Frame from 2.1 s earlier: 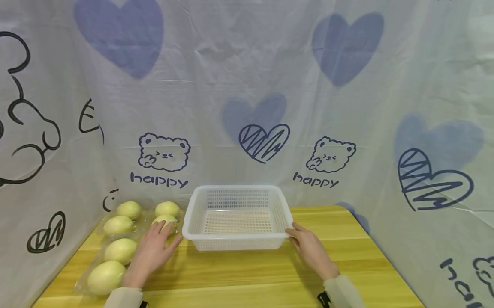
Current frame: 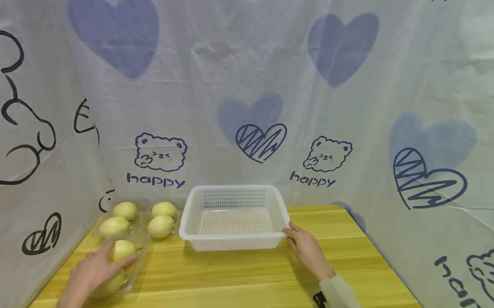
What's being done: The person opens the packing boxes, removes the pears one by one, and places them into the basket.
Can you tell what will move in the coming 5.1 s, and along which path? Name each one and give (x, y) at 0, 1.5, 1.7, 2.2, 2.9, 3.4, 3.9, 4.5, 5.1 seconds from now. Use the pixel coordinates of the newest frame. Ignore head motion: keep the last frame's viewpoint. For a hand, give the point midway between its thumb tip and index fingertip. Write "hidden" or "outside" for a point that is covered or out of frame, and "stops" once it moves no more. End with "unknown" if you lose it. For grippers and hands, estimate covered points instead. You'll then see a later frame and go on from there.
clear plastic clamshell box: (118, 266) (177, 279) (184, 279) (207, 280) (227, 278) (232, 279) stops
yellow pear: (110, 283) (173, 292) (181, 291) (205, 291) (225, 289) (230, 288) (226, 290) stops
yellow pear: (122, 252) (179, 263) (186, 263) (207, 263) (224, 261) stops
left hand: (129, 241) (174, 250) (181, 249) (199, 249) (216, 248) (218, 251) (215, 270) (213, 287) (212, 293)
right hand: (281, 229) (280, 230) (279, 232) (266, 240) (240, 264) (231, 278) (223, 279) (214, 285) (214, 283)

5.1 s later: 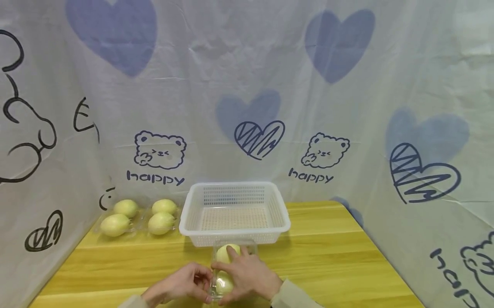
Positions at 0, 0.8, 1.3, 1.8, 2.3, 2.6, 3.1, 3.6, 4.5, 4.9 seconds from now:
left hand: (212, 287) (213, 288) (212, 272) (215, 248) (217, 242) (217, 243) (217, 244) (216, 242) (217, 240) (215, 246)

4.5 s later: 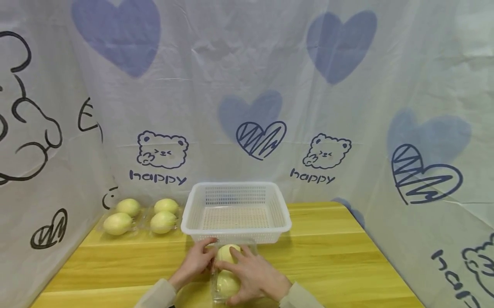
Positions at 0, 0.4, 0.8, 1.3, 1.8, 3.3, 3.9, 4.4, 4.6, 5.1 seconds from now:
clear plastic clamshell box: (234, 274) (234, 274) (234, 273) (236, 271) (243, 271) (254, 270) stops
left hand: (218, 240) (217, 246) (215, 247) (216, 248) (216, 249) (216, 244) (226, 251) (237, 263) (237, 267) (238, 271)
right hand: (220, 277) (219, 274) (227, 271) (239, 256) (257, 248) (291, 256) (279, 241) (276, 227) (275, 226) (273, 223)

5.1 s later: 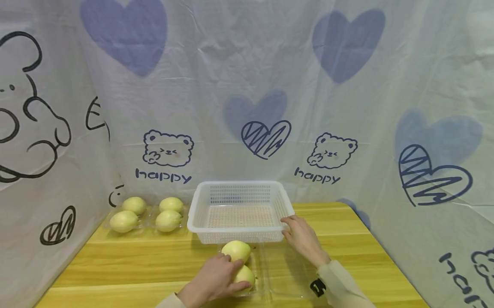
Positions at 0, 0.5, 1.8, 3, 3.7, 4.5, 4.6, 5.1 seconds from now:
yellow pear: (242, 279) (241, 278) (239, 257) (225, 238) (218, 221) (213, 210) (213, 211) (214, 214)
left hand: (244, 271) (247, 271) (244, 251) (230, 231) (224, 211) (224, 207) (224, 208) (224, 217)

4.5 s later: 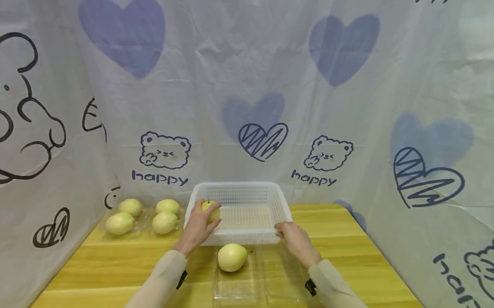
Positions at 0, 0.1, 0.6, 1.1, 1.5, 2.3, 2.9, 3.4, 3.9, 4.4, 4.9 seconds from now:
yellow pear: (210, 211) (210, 212) (211, 216) hidden hidden (207, 227) stops
left hand: (221, 208) (221, 210) (221, 219) (221, 221) (220, 220) (203, 217) (192, 215) stops
right hand: (272, 228) (272, 228) (272, 227) (272, 227) (272, 227) (268, 226) (243, 245) (233, 250) (227, 259) (230, 256) (235, 251)

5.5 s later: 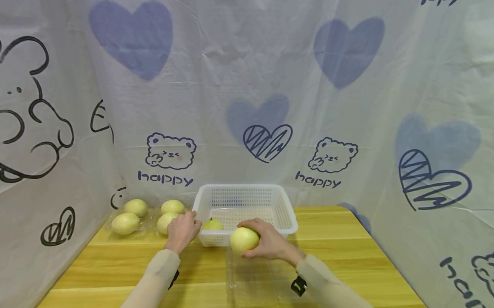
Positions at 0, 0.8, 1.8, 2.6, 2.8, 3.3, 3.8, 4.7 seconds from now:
yellow pear: (245, 241) (243, 214) (237, 219) (237, 223) (236, 223) (238, 225) (236, 226) (233, 228)
right hand: (239, 236) (236, 208) (231, 217) (230, 220) (230, 221) (233, 220) (232, 220) (235, 217)

